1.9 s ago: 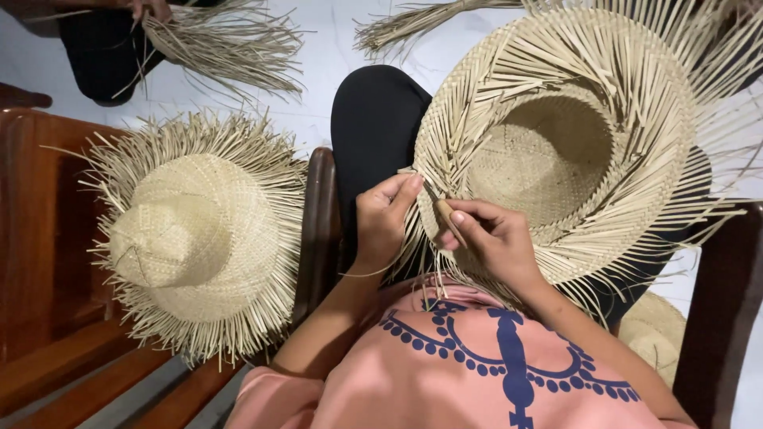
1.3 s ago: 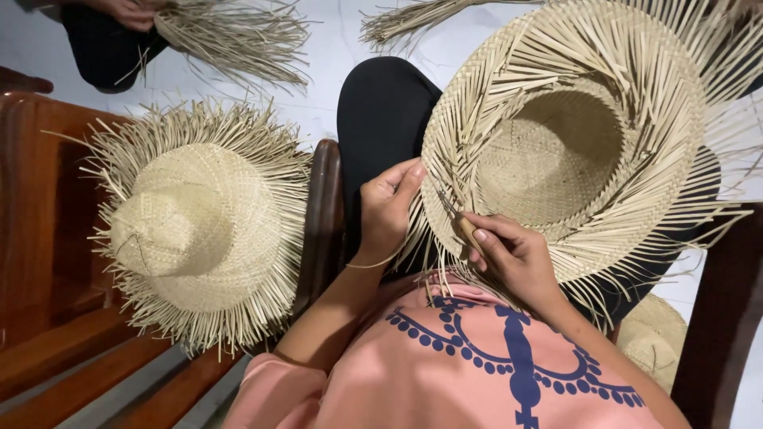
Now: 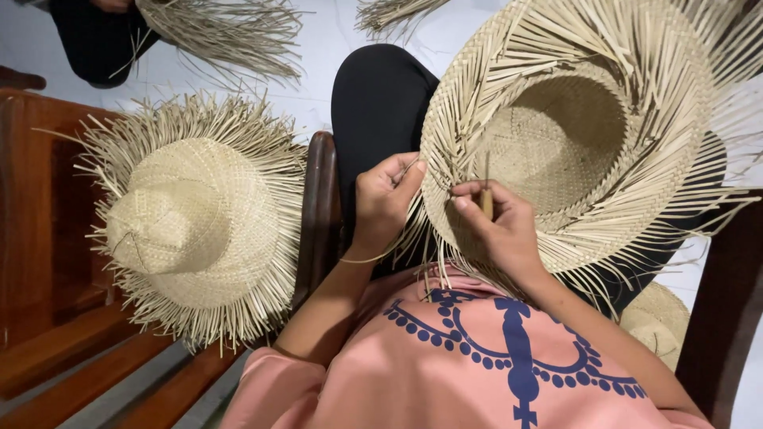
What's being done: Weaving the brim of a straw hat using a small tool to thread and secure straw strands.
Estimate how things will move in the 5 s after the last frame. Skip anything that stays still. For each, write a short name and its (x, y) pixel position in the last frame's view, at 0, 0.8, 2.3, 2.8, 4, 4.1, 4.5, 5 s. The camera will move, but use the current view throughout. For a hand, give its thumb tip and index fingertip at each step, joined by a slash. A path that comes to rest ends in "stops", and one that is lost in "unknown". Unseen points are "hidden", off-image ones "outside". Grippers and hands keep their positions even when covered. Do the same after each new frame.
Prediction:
small wooden-handled weaving awl: (486, 194) (474, 184) (463, 198) (457, 192) stops
left hand: (419, 168)/(428, 161) (420, 164)/(427, 162) (428, 181)/(435, 174) (433, 176)/(437, 174) (422, 174)/(434, 180) (424, 175)/(434, 181) (424, 168)/(434, 174) (424, 178)/(433, 176)
right hand: (453, 202)/(454, 187) (441, 186)/(445, 192) (471, 218)/(455, 199) (468, 211)/(452, 195) (450, 208)/(454, 187) (454, 207)/(457, 181) stops

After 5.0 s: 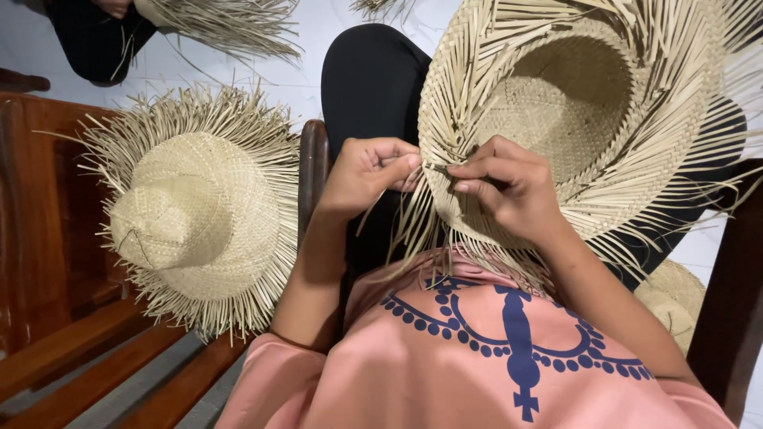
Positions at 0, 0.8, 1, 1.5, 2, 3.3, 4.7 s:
small wooden-handled weaving awl: (451, 172) (440, 155) (441, 153) (443, 152) (440, 155) (432, 163) (476, 207)
left hand: (417, 161)/(426, 158) (404, 154)/(411, 156) (403, 167)/(410, 176) (411, 142)/(411, 137) (413, 135)/(414, 124) (414, 156)/(414, 144) (415, 133)/(416, 146)
right hand: (451, 185)/(450, 173) (443, 173)/(447, 155) (442, 169)/(445, 152) (446, 166)/(447, 149) (442, 170)/(442, 151) (429, 174)/(431, 165) (474, 215)/(478, 201)

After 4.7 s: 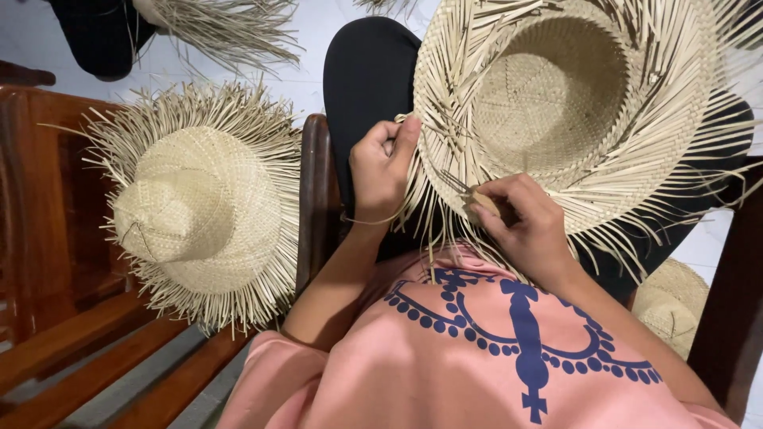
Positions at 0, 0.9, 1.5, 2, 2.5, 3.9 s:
small wooden-handled weaving awl: (476, 198) (489, 186) (452, 180) (476, 167) (501, 154) hidden
left hand: (415, 123)/(416, 136) (406, 128)/(415, 128) (403, 132)/(412, 132) (404, 137)/(413, 136) (404, 135)/(411, 133) (409, 141)/(411, 133)
right hand: (474, 206)/(478, 191) (489, 197)/(493, 184) (427, 153)/(419, 151) (427, 153)/(420, 147) (438, 164)/(435, 153) (506, 157)/(513, 138)

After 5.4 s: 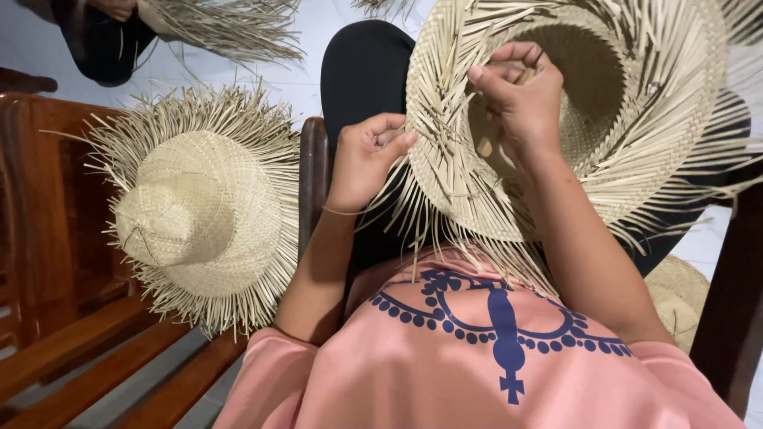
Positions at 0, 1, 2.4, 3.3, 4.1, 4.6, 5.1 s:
small wooden-handled weaving awl: (519, 86) (544, 71) (447, 144) (443, 155) (432, 161) stops
left hand: (415, 135)/(413, 128) (413, 133)/(418, 128) (401, 129)/(404, 104) (405, 142)/(403, 117) stops
right hand: (472, 70)/(497, 59) (484, 53)/(500, 64) (417, 158)/(427, 153) (452, 178)/(441, 157) (439, 183)/(429, 159) stops

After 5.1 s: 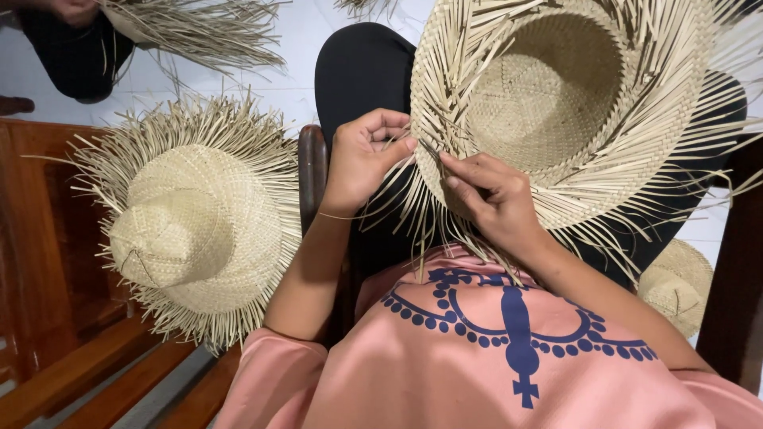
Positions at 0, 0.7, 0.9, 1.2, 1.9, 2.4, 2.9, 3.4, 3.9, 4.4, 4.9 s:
left hand: (407, 141)/(407, 122) (410, 141)/(407, 123) (412, 142)/(409, 123) (414, 142)/(411, 124) (403, 132)/(407, 127) (401, 132)/(406, 132) (413, 136)/(417, 143) (402, 136)/(417, 144) (406, 179)/(405, 189) (393, 137)/(393, 102) (405, 135)/(392, 108)
right hand: (447, 179)/(439, 158) (445, 180)/(437, 160) (445, 176)/(439, 158) (443, 181)/(438, 154) (446, 175)/(436, 156) (435, 180)/(432, 160) (436, 179)/(436, 161) (438, 168)/(439, 146) stops

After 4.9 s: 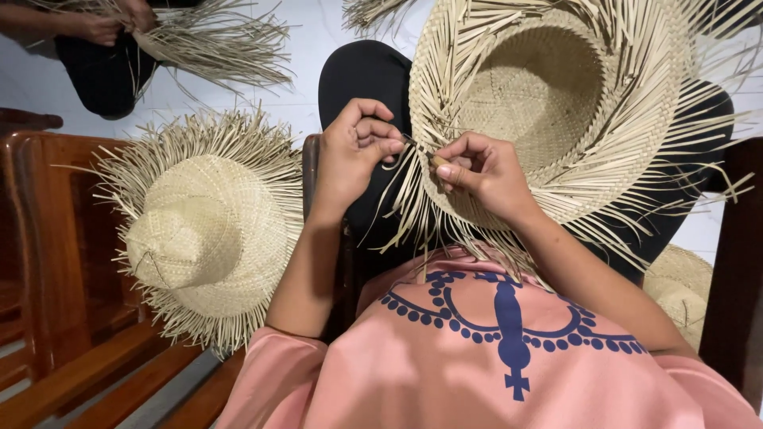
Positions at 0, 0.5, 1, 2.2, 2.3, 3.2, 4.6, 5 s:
straw hat with unfinished woven brim: (545, 95) (544, 96) (543, 97) (544, 95) (544, 97) (547, 97) (555, 120) (551, 116)
small wooden-handled weaving awl: (436, 160) (436, 160) (434, 165) (445, 176) (451, 179) (490, 211) (525, 199) (529, 196)
left hand: (402, 142)/(390, 118) (411, 137)/(415, 138) (405, 137)/(397, 136) (417, 148)/(415, 139) (416, 147)/(415, 138) (414, 150)/(409, 132) (402, 122)/(408, 113) (401, 138)/(405, 129)
right hand: (433, 172)/(435, 155) (434, 171)/(434, 157) (424, 176)/(428, 154) (452, 184)/(446, 174) (458, 188)/(452, 176) (500, 220)/(492, 211) (513, 214)/(518, 195) (503, 209)/(522, 201)

